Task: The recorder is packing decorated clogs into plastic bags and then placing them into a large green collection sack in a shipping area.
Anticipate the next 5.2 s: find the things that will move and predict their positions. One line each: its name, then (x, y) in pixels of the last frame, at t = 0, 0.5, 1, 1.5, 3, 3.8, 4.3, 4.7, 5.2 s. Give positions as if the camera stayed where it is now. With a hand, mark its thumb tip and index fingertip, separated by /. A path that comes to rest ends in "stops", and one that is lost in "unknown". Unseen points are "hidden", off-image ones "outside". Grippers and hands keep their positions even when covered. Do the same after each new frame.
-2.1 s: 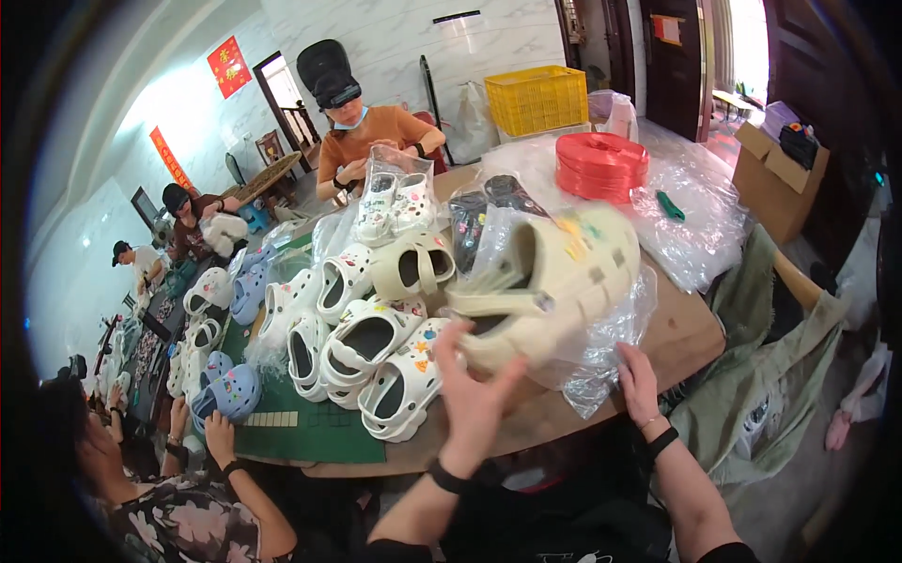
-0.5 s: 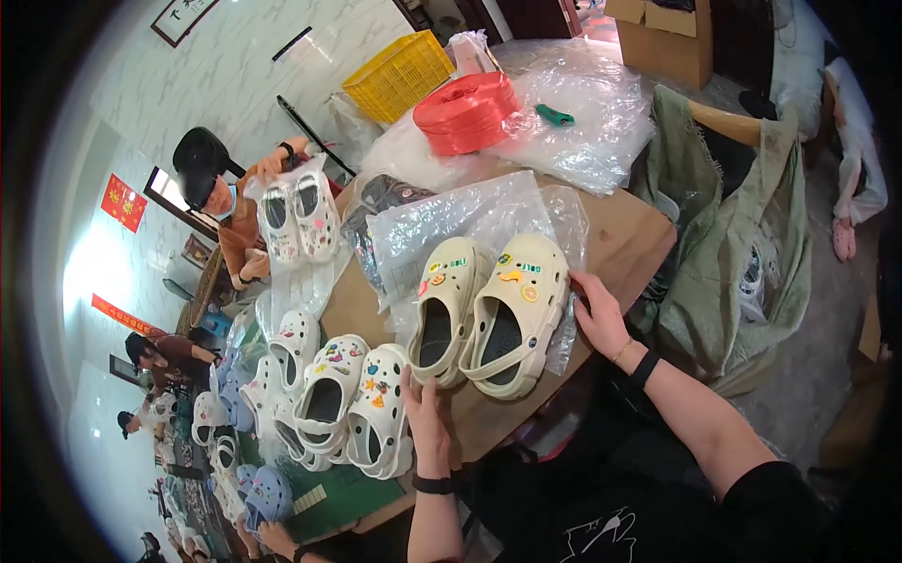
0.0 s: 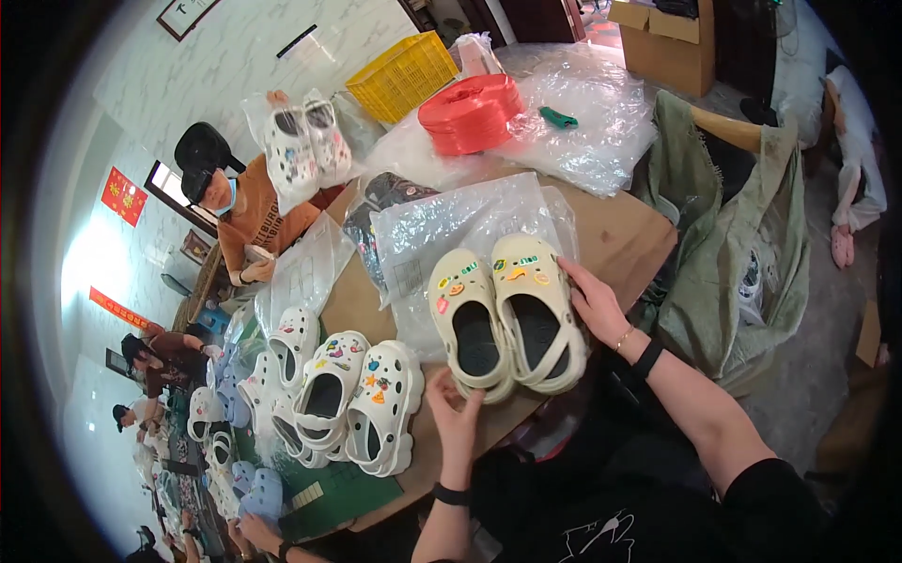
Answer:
beige clog with charms: (537, 310) (525, 309) (534, 293) (565, 220) (698, 266) (551, 327) (518, 310) (520, 282) (500, 300)
beige clog with charms: (469, 321) (472, 328) (479, 329) (510, 260) (649, 303) (514, 386) (489, 350) (490, 319) (455, 337)
clear plastic bag: (472, 246) (472, 246) (472, 246) (473, 314) (476, 326) (424, 341) (454, 319) (520, 325) (494, 353)
left hand: (479, 389)/(448, 371) (496, 401)/(461, 381) (489, 400)/(458, 380) (525, 388)/(511, 368) (515, 381)/(511, 375) (528, 394)/(532, 382) (444, 411)/(438, 375) (538, 427)/(542, 408) (492, 452)/(477, 434)
right hand: (574, 295)/(565, 262) (521, 326)/(537, 316) (514, 323)/(533, 312) (545, 248)/(558, 243) (698, 315)/(697, 297) (556, 385)/(579, 368) (543, 352)/(531, 323) (536, 312)/(534, 299) (539, 342)/(517, 318)

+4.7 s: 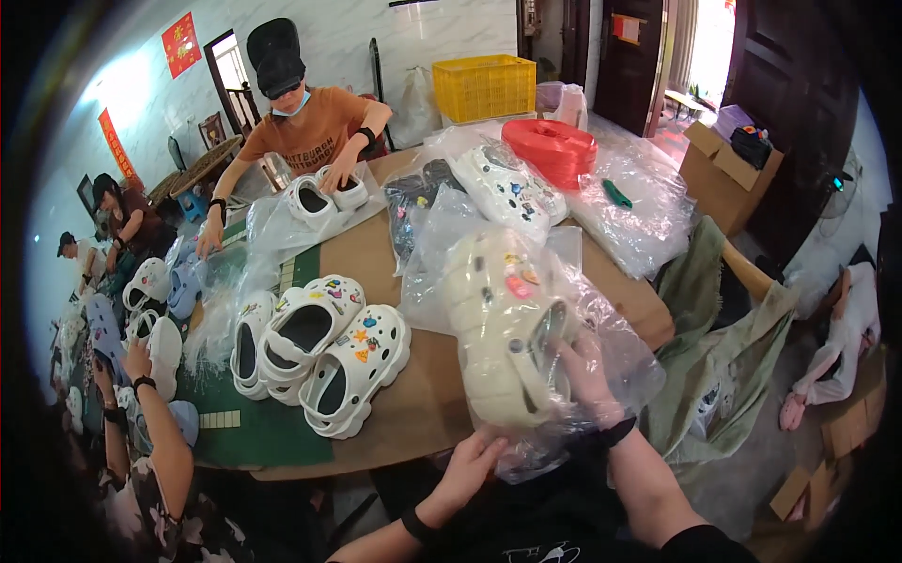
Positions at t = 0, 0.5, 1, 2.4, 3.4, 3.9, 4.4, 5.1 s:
beige clog with charms: (550, 310) (530, 316) (538, 324) (529, 338) (755, 408) (745, 400) (739, 385) (725, 417)
beige clog with charms: (503, 331) (467, 332) (470, 332) (462, 346) (739, 399) (727, 402) (719, 420) (716, 459)
clear plastic bag: (536, 345) (504, 360) (511, 351) (494, 342) (753, 399) (743, 395) (738, 393) (726, 419)
green woven sack: (719, 387) (719, 387) (719, 387) (719, 387) (706, 381) (751, 354) (739, 348) (732, 349)
left hand: (503, 446)/(508, 431) (451, 454)/(447, 431) (475, 438)/(483, 420) (432, 390)/(421, 375) (668, 453)/(664, 448) (646, 380)/(646, 372) (654, 407)/(657, 397) (656, 416)/(661, 405)
right hand: (552, 341)/(549, 330) (543, 367)/(537, 338) (607, 353)/(611, 321) (545, 377)/(560, 348) (735, 471)/(725, 455) (730, 446)/(724, 434) (727, 436)/(725, 422) (724, 474)/(715, 463)

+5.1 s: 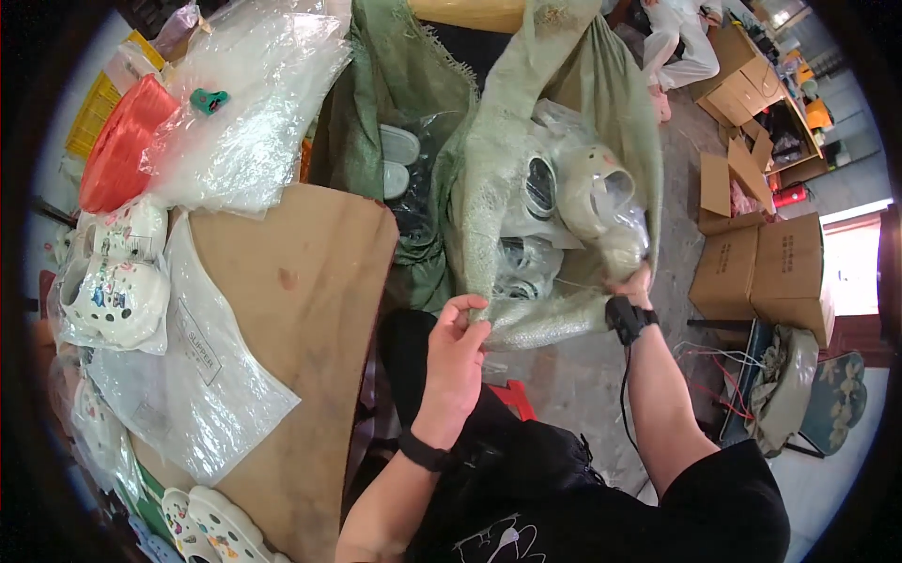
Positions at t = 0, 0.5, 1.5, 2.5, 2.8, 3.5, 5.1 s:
beige clog with charms: (595, 190) (638, 221) hidden hidden hidden hidden hidden
beige clog with charms: (620, 243) (659, 281) hidden hidden hidden hidden hidden
clear plastic bag: (599, 197) (646, 241) hidden hidden hidden hidden hidden
clear plastic bag: (190, 366) (190, 366) (190, 366) (187, 388) (237, 416) (234, 452) (209, 538)
green woven sack: (543, 204) (580, 221) (531, 174) (551, 195) stops
bagged white clogs with red and pink charms: (97, 479) (97, 479) (97, 479) (97, 479) (97, 479) (97, 479) (144, 406)
white clog with yellow star charm: (204, 543) (204, 543) (204, 543) (204, 543) (204, 543) (205, 550) outside
left hand: (490, 327)/(485, 306) (515, 347)/(505, 343) (463, 321)/(461, 313) (307, 525)/(284, 515) (300, 513)/(279, 503) outside outside
right hand: (642, 250)/(621, 239) (684, 287)/(667, 273) (611, 245)/(595, 247) (305, 387)/(298, 387) (375, 436)/(365, 431) (314, 478)/(310, 470) (215, 504)/(180, 493)

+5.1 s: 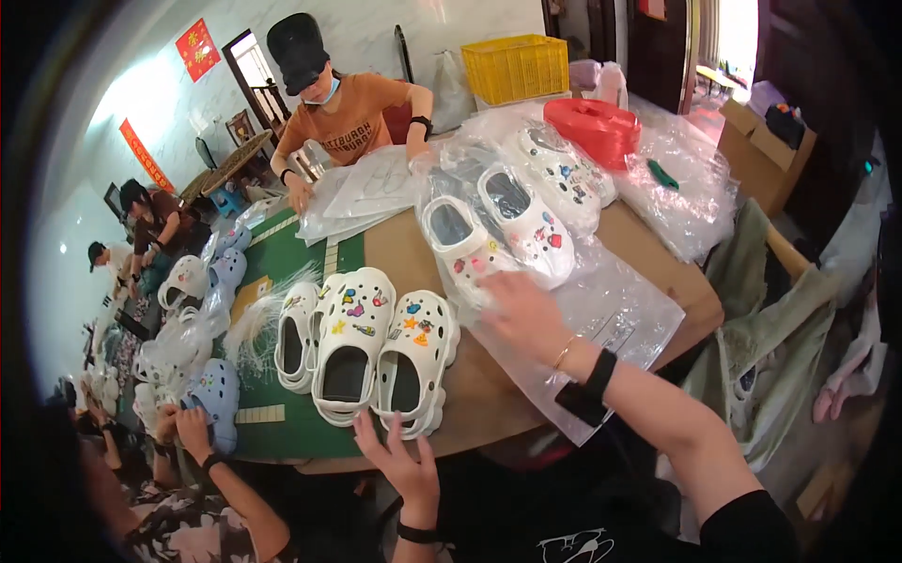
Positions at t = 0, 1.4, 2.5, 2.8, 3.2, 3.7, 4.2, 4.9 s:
green woven sack: (768, 366) (768, 366) (768, 366) (768, 366) (768, 366) (712, 403) (749, 374) (752, 335)
bagged white clogs with red and pink charms: (496, 232) (570, 329) (581, 335) (654, 385) (802, 401) (788, 360) (776, 415) (766, 347)
left hand: (416, 436)/(392, 414) (504, 386)/(484, 364) (498, 300)/(512, 292) (636, 352)/(638, 342) (787, 362)/(787, 343) (682, 431)/(690, 425) (698, 393)/(700, 369) (704, 340)/(704, 329)
right hand: (485, 317)/(478, 280) (635, 333)/(639, 305) (664, 289)/(650, 284) (680, 414)/(713, 305) (806, 405)/(819, 389) (815, 387)/(825, 380) (795, 431)/(805, 426) (788, 349)/(790, 337)

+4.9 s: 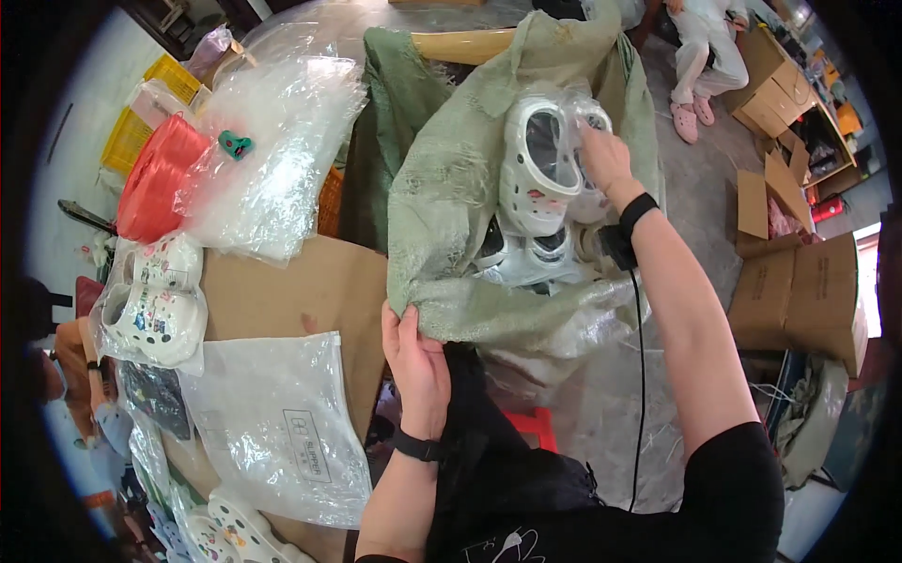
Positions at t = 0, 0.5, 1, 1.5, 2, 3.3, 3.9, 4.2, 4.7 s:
green woven sack: (500, 204) (530, 201) (545, 225) (545, 225) (545, 225) (600, 162) (579, 202) (539, 202) (557, 197)
bagged white clogs with red and pink charms: (552, 166) (576, 207) (568, 225) stops
bagged white clogs with mixed charms: (152, 303) (152, 303) (152, 303) (152, 303) (154, 307) (550, 297) hidden hidden hidden
left hand: (413, 308)/(408, 282) (438, 312)/(433, 283) (272, 448)/(255, 432) (249, 470)/(232, 457) (169, 315)/(181, 319) (425, 359)/(415, 290) (576, 268)/(555, 238) (484, 345)/(480, 313) (180, 390)/(165, 390)
right hand: (592, 141)/(582, 123) (604, 189)/(606, 170) (556, 294)/(545, 278) (374, 422)/(336, 411) (353, 423)/(325, 405) (697, 280)/(688, 277) (689, 284)/(684, 271) (666, 274)/(666, 264) (669, 246)/(676, 233)

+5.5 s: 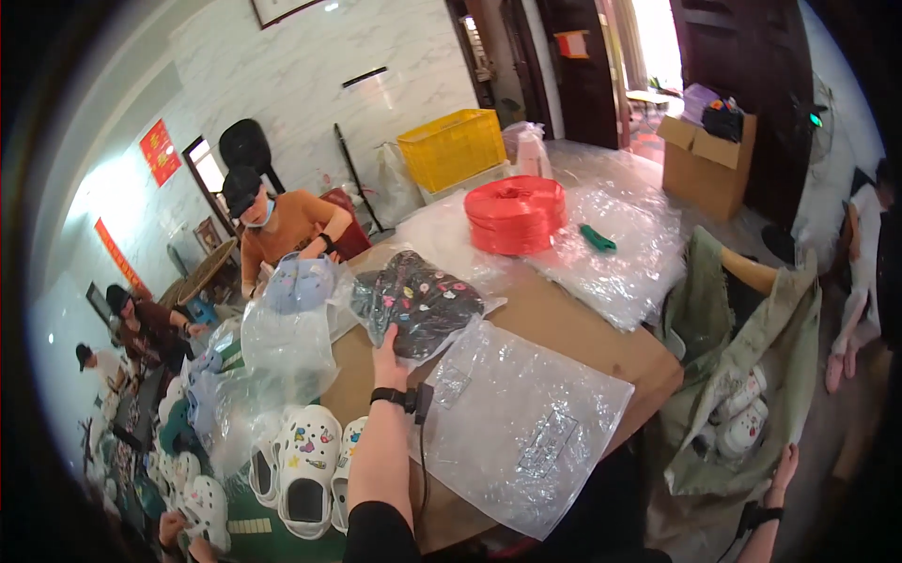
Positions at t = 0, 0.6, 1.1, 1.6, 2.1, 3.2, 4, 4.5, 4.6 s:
clear plastic bag: (519, 422) (519, 422) (519, 422) (519, 422) (519, 422) (501, 397) (453, 402) stops
green woven sack: (740, 394) (759, 410) (766, 397) (766, 414) (751, 400) (723, 430) stops
bagged black clogs with charms: (419, 305) (668, 348) (771, 415) hidden hidden hidden hidden hidden hidden
white clog with yellow star charm: (307, 467) hidden hidden hidden hidden (317, 460) (395, 483) (489, 436) (490, 436)
white clog with orange star charm: (350, 464) hidden hidden hidden hidden (376, 474) (456, 514) (558, 407) (563, 402)
left hand: (393, 325)/(395, 322) (611, 351)/(609, 334) (738, 467)/(728, 438) (655, 475)/(663, 466) (649, 459)/(664, 435) (359, 500)/(333, 486) (403, 539)/(396, 534) (526, 438)/(516, 438) (527, 437)/(521, 428)
right hand: (787, 447)/(787, 443) (796, 462)/(794, 463) (794, 466)/(791, 463) (774, 455)/(782, 440) (684, 473)/(686, 473) (532, 429)/(523, 402) (532, 405)/(527, 391) (583, 421)/(586, 382) (587, 415)/(590, 375)

